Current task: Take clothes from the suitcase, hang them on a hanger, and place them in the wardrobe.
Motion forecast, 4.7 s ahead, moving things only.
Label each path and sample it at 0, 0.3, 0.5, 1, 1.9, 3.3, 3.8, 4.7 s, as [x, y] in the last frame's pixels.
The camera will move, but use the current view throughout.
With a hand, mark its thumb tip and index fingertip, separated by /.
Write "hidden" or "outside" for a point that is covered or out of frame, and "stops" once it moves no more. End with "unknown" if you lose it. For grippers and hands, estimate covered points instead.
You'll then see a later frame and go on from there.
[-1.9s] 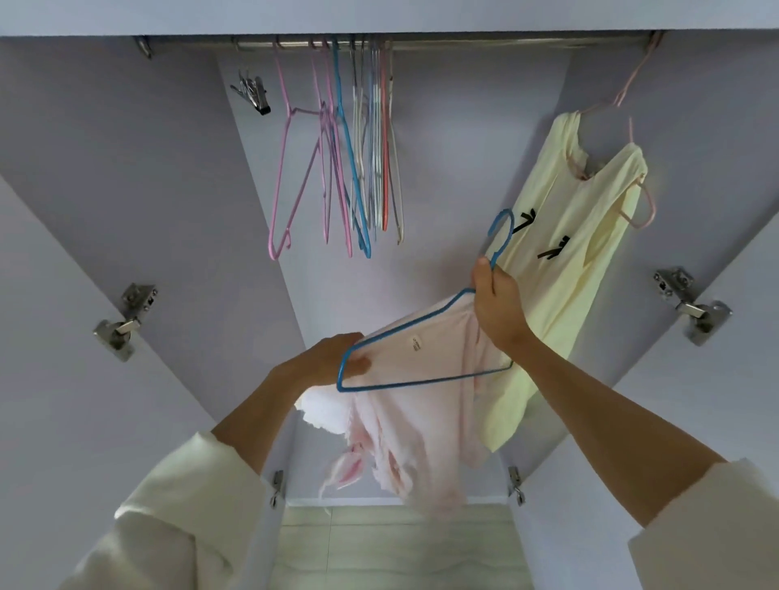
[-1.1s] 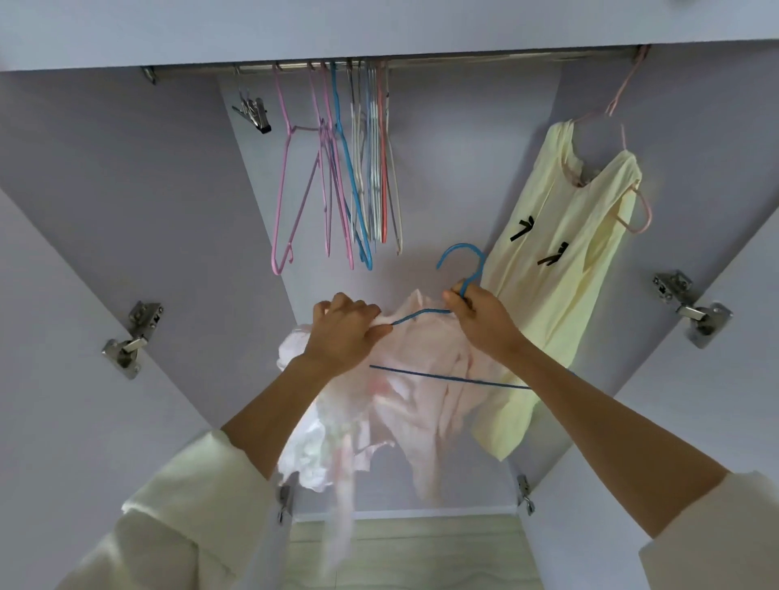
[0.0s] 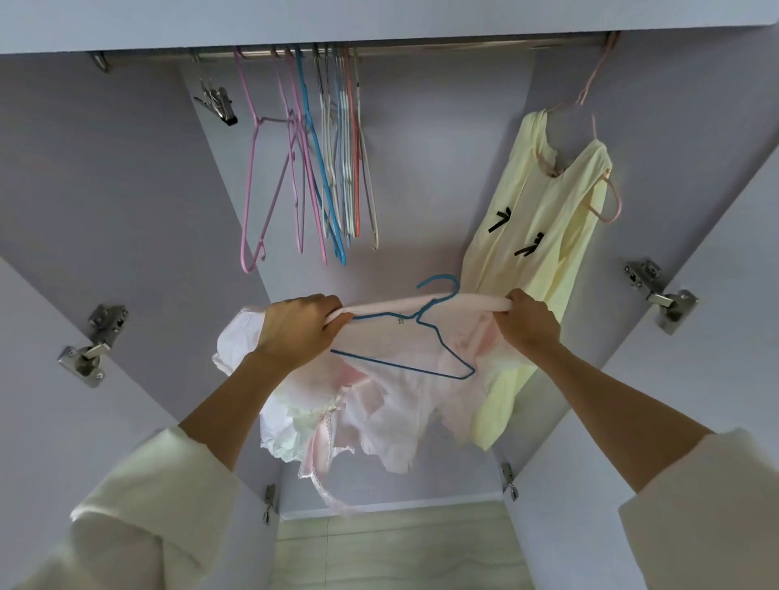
pale pink blouse: [383, 377] [375, 370] [384, 375] [392, 360] [399, 369] [456, 405] [504, 324] [519, 222]
blue hanger: [402, 335] [405, 330] [397, 333] [410, 306] [395, 324] [458, 341] [486, 227] [540, 106]
left hand: [348, 308]/[328, 317] [339, 301]/[320, 313] [345, 308]/[328, 312] [348, 296]/[329, 306] [363, 275]/[369, 292] [419, 334]/[405, 307] [439, 243]/[434, 214] [464, 80]/outside
right hand: [501, 303]/[506, 308] [489, 304]/[491, 290] [512, 329]/[499, 317] [476, 305]/[476, 295] [450, 319]/[445, 325] [537, 364]/[536, 382] [528, 266]/[536, 285] [581, 139]/[575, 140]

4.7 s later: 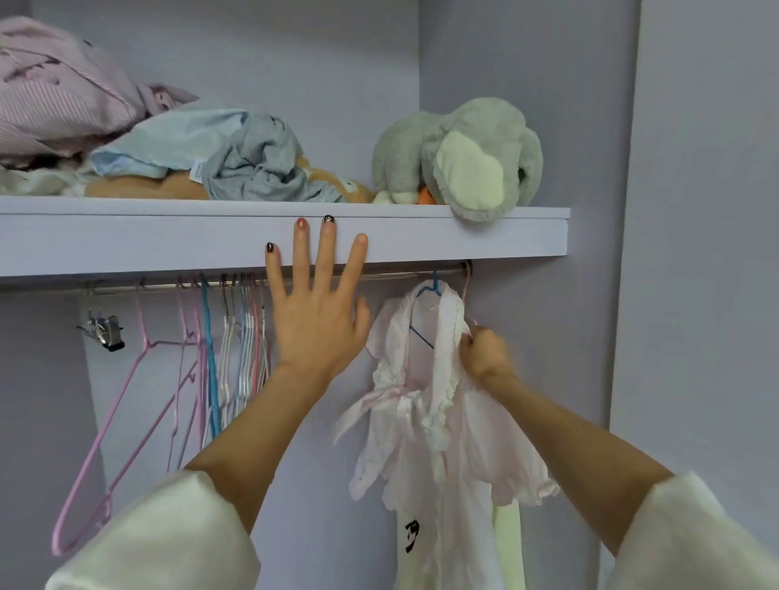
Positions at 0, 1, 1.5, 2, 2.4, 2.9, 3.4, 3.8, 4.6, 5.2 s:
pale pink blouse: [438, 420] [451, 433] [454, 403] stops
blue hanger: [428, 314] [451, 320] stops
left hand: [355, 295]/[351, 234] [333, 349]/[318, 296] unknown
right hand: [471, 337]/[466, 339] [437, 406]/[431, 383] outside unknown

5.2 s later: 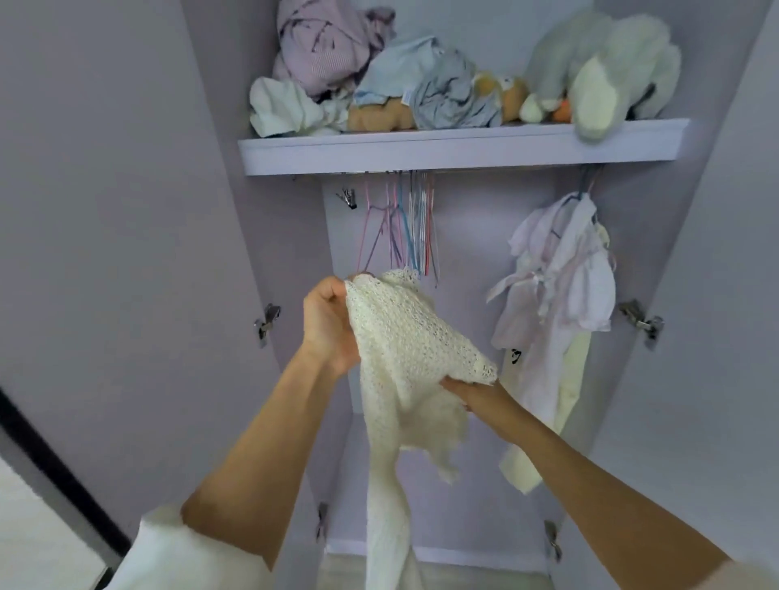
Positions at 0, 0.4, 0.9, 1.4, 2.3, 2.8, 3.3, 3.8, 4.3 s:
cream lace cardigan: [408, 365] [431, 370] [475, 378] [437, 359] [387, 380] [388, 359] [403, 358] [400, 372] [406, 369]
white hanger: [435, 243] [435, 243] [435, 243] [435, 243] [435, 243] [428, 231] [442, 222] [473, 226] [459, 230]
left hand: [358, 294]/[367, 297] [398, 303]/[400, 305] [454, 334]/[459, 336] [348, 302]/[346, 303] [368, 298]/[373, 297] [372, 303]/[378, 298] [382, 298]/[386, 295] [390, 304]/[396, 301] [397, 304]/[401, 301]
right hand: [436, 377]/[434, 363] [464, 292]/[449, 272] [487, 281]/[486, 272] [541, 275]/[539, 272] [456, 292]/[446, 285] [425, 260]/[421, 268] [458, 255]/[448, 259] [486, 251]/[476, 250] [483, 260]/[470, 257]

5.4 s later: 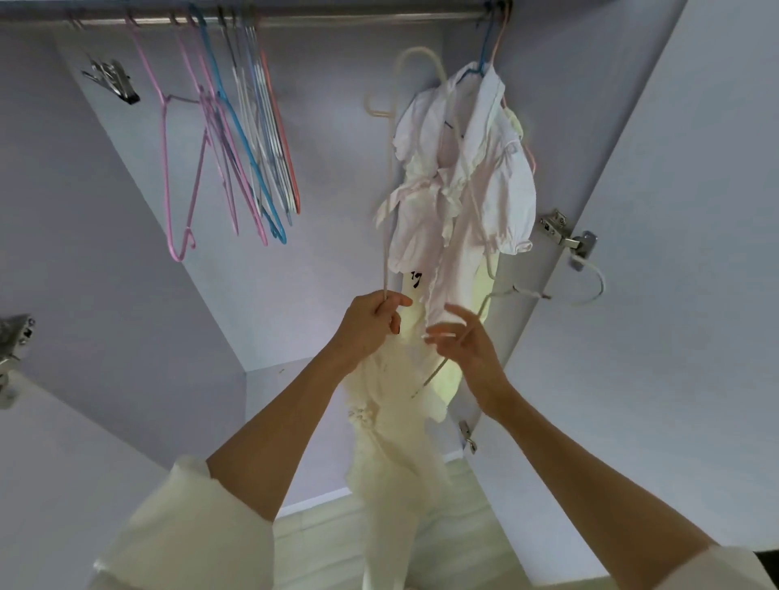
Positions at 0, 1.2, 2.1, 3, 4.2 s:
cream lace cardigan: [392, 432] [321, 431] [285, 411] [327, 401] [332, 417]
white hanger: [438, 231] [399, 298] [394, 283] [350, 322] [336, 323]
left hand: [391, 297]/[410, 303] [303, 275]/[313, 290] [237, 248]/[247, 252] [182, 242]/[202, 247] [236, 320]/[249, 323]
right hand: [431, 335]/[440, 312] [428, 314]/[421, 325] [439, 291]/[432, 297] [400, 311]/[396, 333] [411, 276]/[403, 251]

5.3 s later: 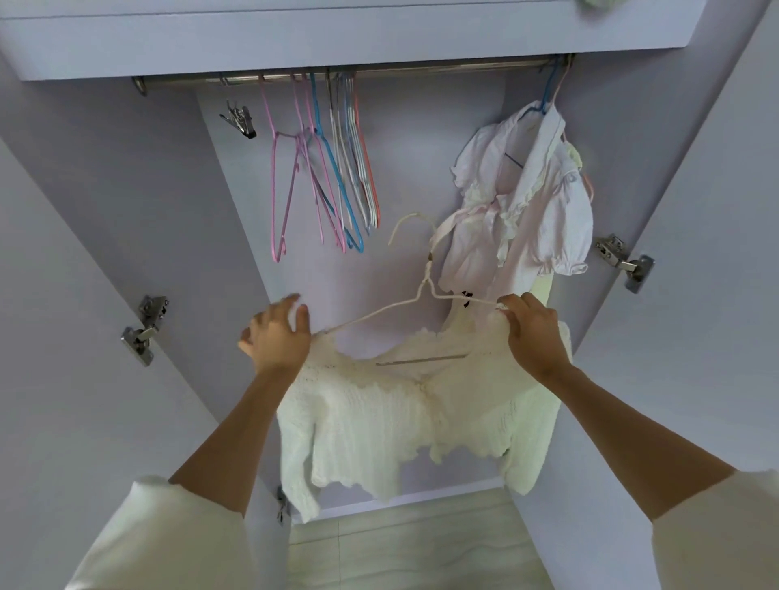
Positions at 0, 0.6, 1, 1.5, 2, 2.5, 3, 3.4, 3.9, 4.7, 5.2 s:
cream lace cardigan: [414, 408] [416, 414] [465, 410] [510, 320] [500, 247] [509, 254] [503, 266] stops
white hanger: [422, 325] [423, 336] [475, 329] [499, 189] [509, 141] [521, 151] stops
left hand: [298, 306]/[299, 300] [340, 325]/[340, 334] [406, 304]/[393, 281] [427, 186]/[421, 138] [443, 107]/[441, 30] [441, 114]/[433, 36] [422, 245]/[405, 189] [312, 495]/[284, 446] outside outside outside
right hand: [512, 307]/[500, 306] [534, 337]/[536, 348] [576, 342]/[570, 341] [590, 221]/[584, 224] [570, 159]/[561, 163] [568, 185]/[571, 181] [507, 278]/[505, 255] [384, 459]/[372, 435] outside outside outside

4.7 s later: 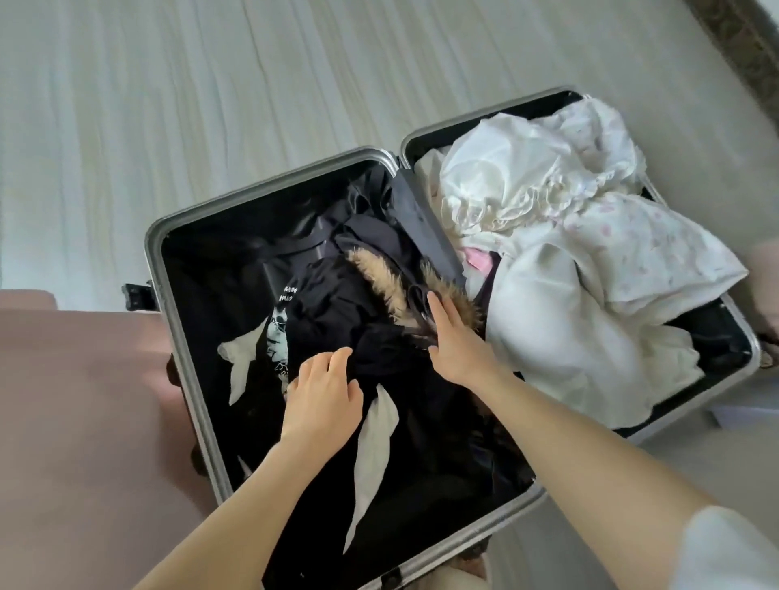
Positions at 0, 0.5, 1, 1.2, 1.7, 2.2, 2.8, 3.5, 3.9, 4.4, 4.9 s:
black fur-trimmed top: [408, 298] [436, 348] hidden hidden hidden hidden hidden hidden hidden hidden hidden
left hand: [353, 373]/[345, 339] [392, 370]/[384, 292] unknown
right hand: [435, 343]/[432, 290] [480, 330]/[505, 358] unknown

